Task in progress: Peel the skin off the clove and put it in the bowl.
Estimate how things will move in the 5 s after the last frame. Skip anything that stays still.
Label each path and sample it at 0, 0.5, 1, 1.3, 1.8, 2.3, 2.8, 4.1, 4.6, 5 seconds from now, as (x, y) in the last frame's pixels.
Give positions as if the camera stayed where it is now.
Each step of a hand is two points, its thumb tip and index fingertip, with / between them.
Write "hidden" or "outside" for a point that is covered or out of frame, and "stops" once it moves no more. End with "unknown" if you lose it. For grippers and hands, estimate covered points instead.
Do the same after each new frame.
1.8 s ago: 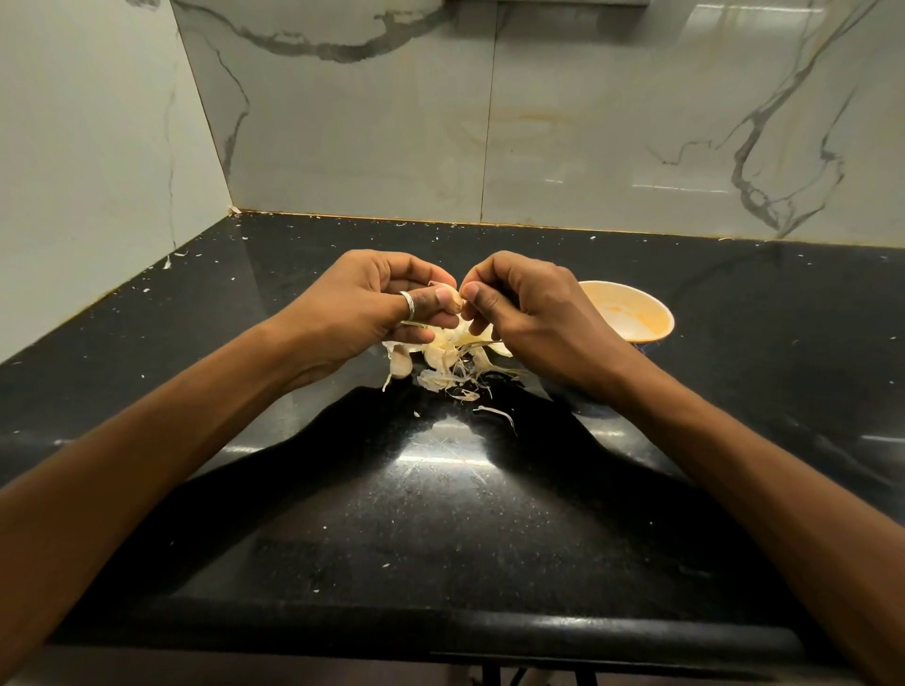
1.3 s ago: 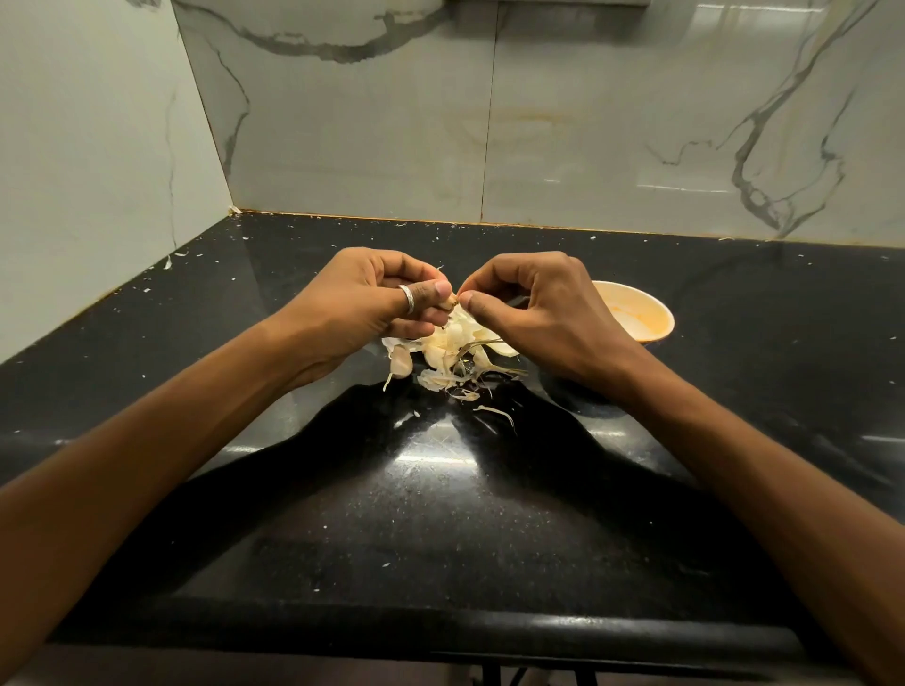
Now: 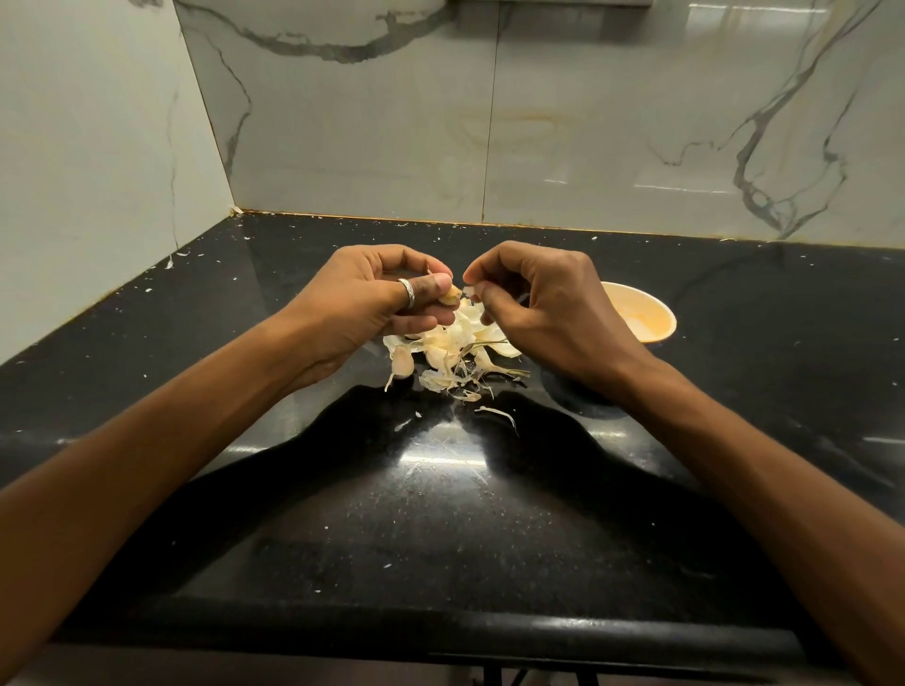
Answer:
small pale yellow garlic clove: (451, 296) (449, 283) (470, 274) (465, 284) (458, 293) (456, 297) (459, 290) (470, 282) (468, 289) (465, 290)
left hand: (446, 282)/(452, 278) (438, 277)/(450, 280) (439, 270)/(445, 263) (457, 284)/(460, 286) (451, 289)/(454, 296) (448, 290)/(447, 298) (430, 284)/(438, 293) (397, 251)/(406, 272) (457, 287)/(458, 277) (455, 288)/(455, 287)
right hand: (485, 283)/(471, 282) (451, 298)/(461, 279) (467, 286)/(468, 292) (460, 291)/(467, 302) (463, 301)/(469, 311) (458, 305)/(464, 313) (455, 300)/(462, 294) (472, 290)/(469, 275) (470, 291)/(458, 281) (463, 300)/(458, 296)

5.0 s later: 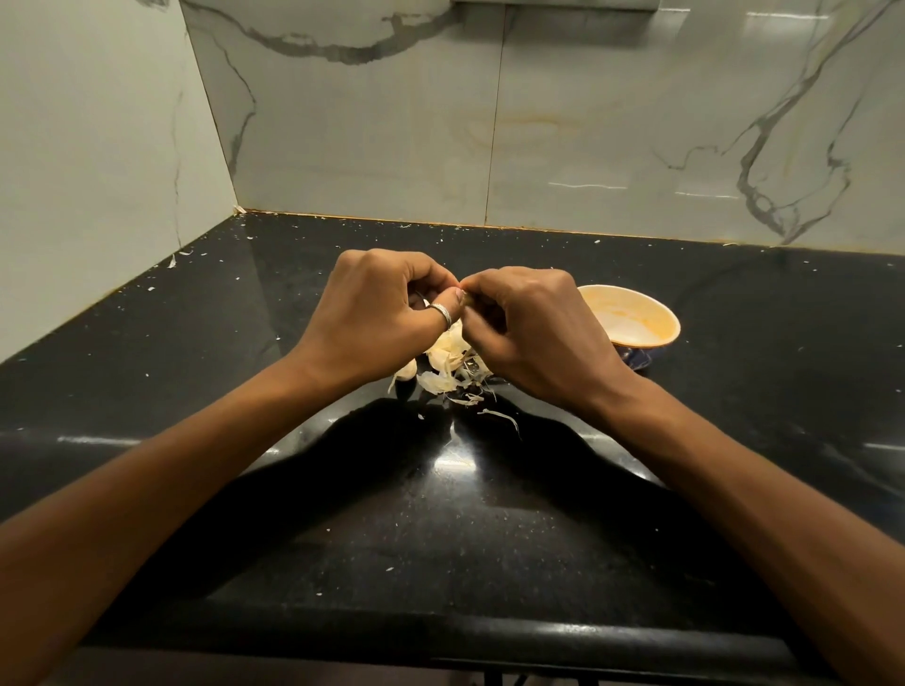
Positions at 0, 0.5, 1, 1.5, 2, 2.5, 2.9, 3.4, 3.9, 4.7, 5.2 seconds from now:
small pale yellow garlic clove: (469, 292) (466, 292) (462, 293) (479, 275) (476, 279) (473, 282) (471, 285) hidden hidden (465, 288) (466, 286)
left hand: (459, 290)/(459, 289) (455, 289)/(453, 298) (429, 274)/(433, 295) (408, 258)/(411, 285) (427, 267)/(419, 277) (470, 284)/(464, 280) (462, 277)/(463, 269) (461, 281)/(456, 282) (458, 288)/(439, 297) (450, 279)/(452, 281) (428, 272)/(438, 280)
right hand: (467, 302)/(462, 298) (463, 301)/(462, 296) (465, 293)/(461, 287) (481, 276)/(476, 264) (480, 280)/(475, 268) (475, 293)/(457, 279) (469, 289)/(468, 271) (469, 293)/(464, 282) (469, 298)/(464, 294) (469, 291)/(468, 284) (468, 288)/(467, 277)

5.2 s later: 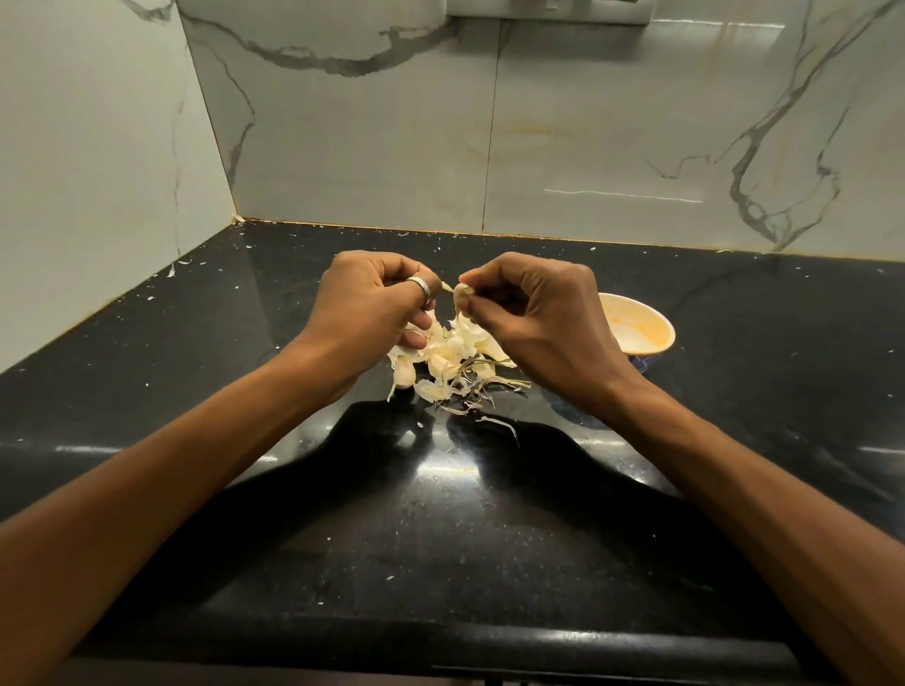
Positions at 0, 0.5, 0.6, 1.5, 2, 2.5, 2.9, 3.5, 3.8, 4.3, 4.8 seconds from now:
small pale yellow garlic clove: (464, 296) (472, 282) (470, 286) (466, 298) (465, 305) (462, 303) (458, 294) (482, 268) (503, 244) (493, 258) (486, 271)
left hand: (427, 281)/(436, 289) (436, 286)/(431, 286) (438, 285)/(445, 275) (455, 291)/(449, 300) (453, 291)/(451, 294) (448, 293)/(448, 300) (429, 290)/(432, 299) (416, 294)/(424, 301) (414, 289)/(421, 297) (435, 291)/(433, 286) (418, 285)/(435, 283)
right hand: (466, 297)/(464, 286) (473, 285)/(472, 273) (474, 289)/(470, 275) (463, 305)/(460, 297) (463, 307)/(456, 296) (460, 308)/(453, 294) (458, 299)/(456, 288) (486, 273)/(484, 260) (501, 249)/(502, 233) (494, 261)/(493, 250) (486, 273)/(486, 265)

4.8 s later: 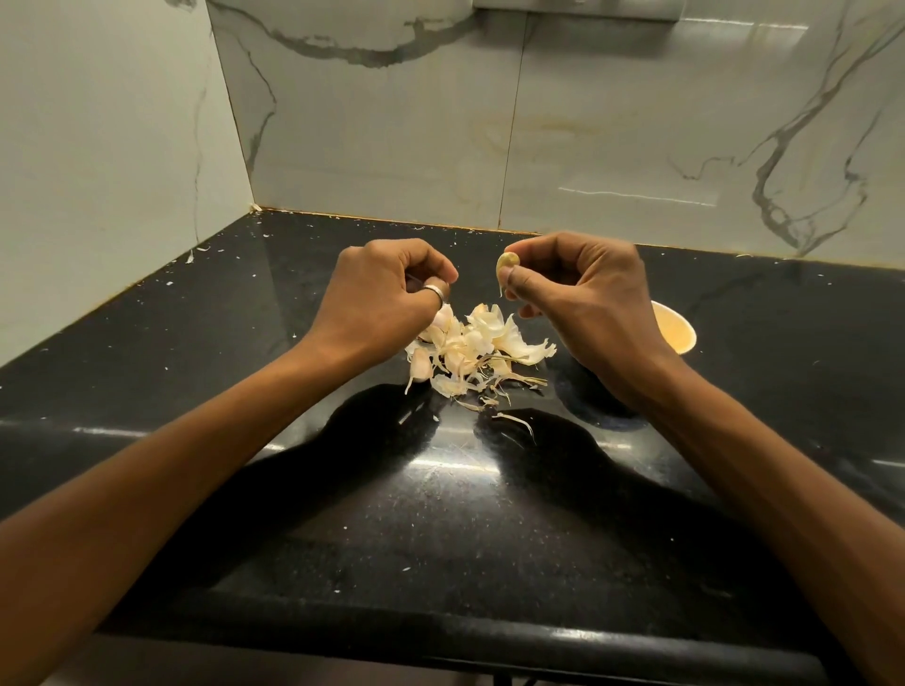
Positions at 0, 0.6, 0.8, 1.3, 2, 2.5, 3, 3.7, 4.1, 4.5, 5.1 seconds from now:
small pale yellow garlic clove: (508, 266) (493, 286) (493, 294) (487, 301) (480, 294) (482, 290) (490, 282) (513, 251) (512, 256) (507, 262) (498, 276)
left hand: (438, 278)/(455, 277) (479, 280)/(484, 269) (480, 286)/(478, 281) (473, 295)/(467, 296) (467, 283)/(466, 288) (463, 281)/(462, 285) (459, 281)/(460, 289) (447, 270)/(441, 282) (431, 272)/(428, 278) (476, 284)/(468, 273) (485, 277)/(473, 270)
right hand: (508, 268)/(508, 260) (491, 292)/(497, 282) (488, 297)/(494, 293) (486, 307)/(487, 301) (483, 302)/(485, 290) (488, 303)/(472, 283) (492, 293)/(487, 270) (515, 260)/(515, 239) (513, 264)/(514, 242) (508, 269)/(508, 246) (494, 285)/(499, 271)

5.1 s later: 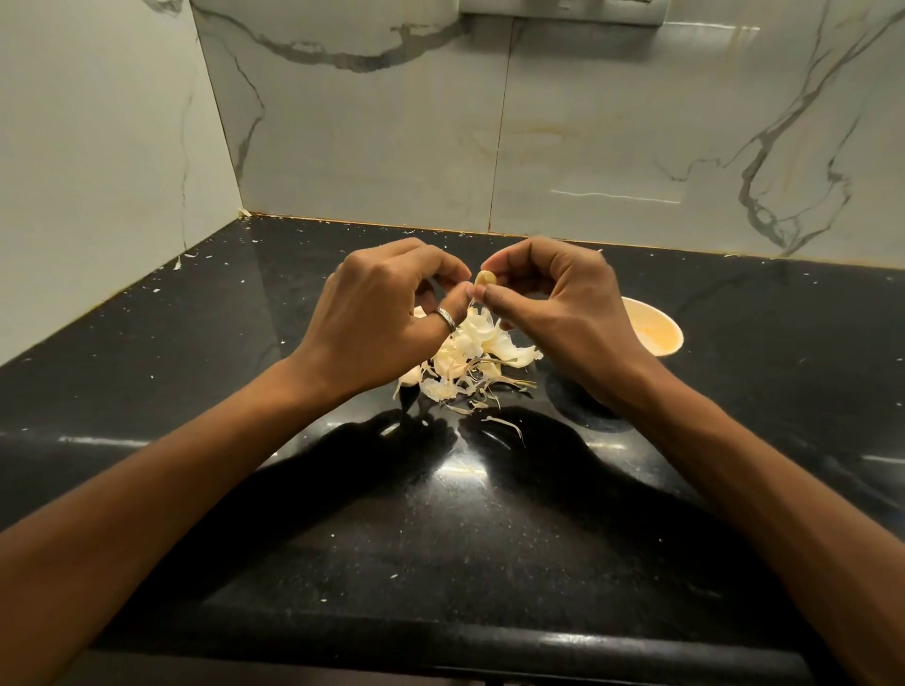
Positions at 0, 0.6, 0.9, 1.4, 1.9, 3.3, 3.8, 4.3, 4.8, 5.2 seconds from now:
small pale yellow garlic clove: (485, 280) (478, 301) (475, 304) (488, 283) (488, 279) (479, 292) (486, 284) (474, 284) (467, 290) (473, 285)
left hand: (471, 282)/(459, 274) (469, 292)/(467, 289) (465, 295)/(463, 298) (460, 288)/(459, 280) (470, 297)/(468, 292) (437, 270)/(432, 272) (452, 282)/(447, 282) (470, 291)/(455, 289) (457, 294)/(447, 296) (449, 287)/(451, 279)
right hand: (481, 289)/(486, 275) (475, 300)/(482, 297) (474, 304)/(481, 301) (487, 286)/(489, 277) (485, 286)/(491, 276) (485, 296)/(479, 286) (496, 292)/(484, 276) (481, 302)/(478, 277) (471, 311)/(470, 282) (483, 293)/(474, 275)

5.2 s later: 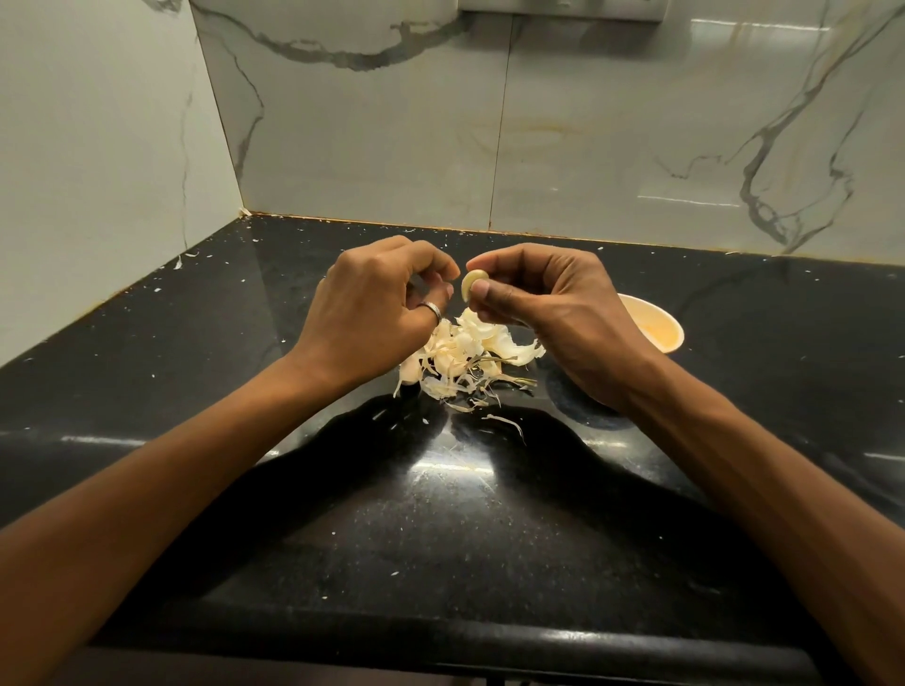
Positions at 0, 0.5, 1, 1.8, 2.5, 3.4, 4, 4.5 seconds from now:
small pale yellow garlic clove: (474, 283) (488, 274) (556, 262) (591, 332) hidden hidden hidden hidden
pinkish garlic clove with thin stem: (410, 369) (410, 369) (410, 369) (410, 369) (410, 369) (416, 366) (449, 300) (466, 284)
left hand: (450, 285)/(451, 277) (434, 300)/(428, 309) (419, 301)/(438, 309) (427, 297)/(436, 306) (421, 325)/(408, 314) (418, 378)/(417, 372) (448, 317)/(450, 311) (459, 304)/(466, 303)
right hand: (483, 291)/(474, 273) (487, 288)/(484, 274) (551, 258)/(554, 255) (601, 306)/(586, 303) (453, 324)/(448, 319) (451, 337)/(434, 336) (451, 307)/(440, 288) (469, 291)/(466, 278)

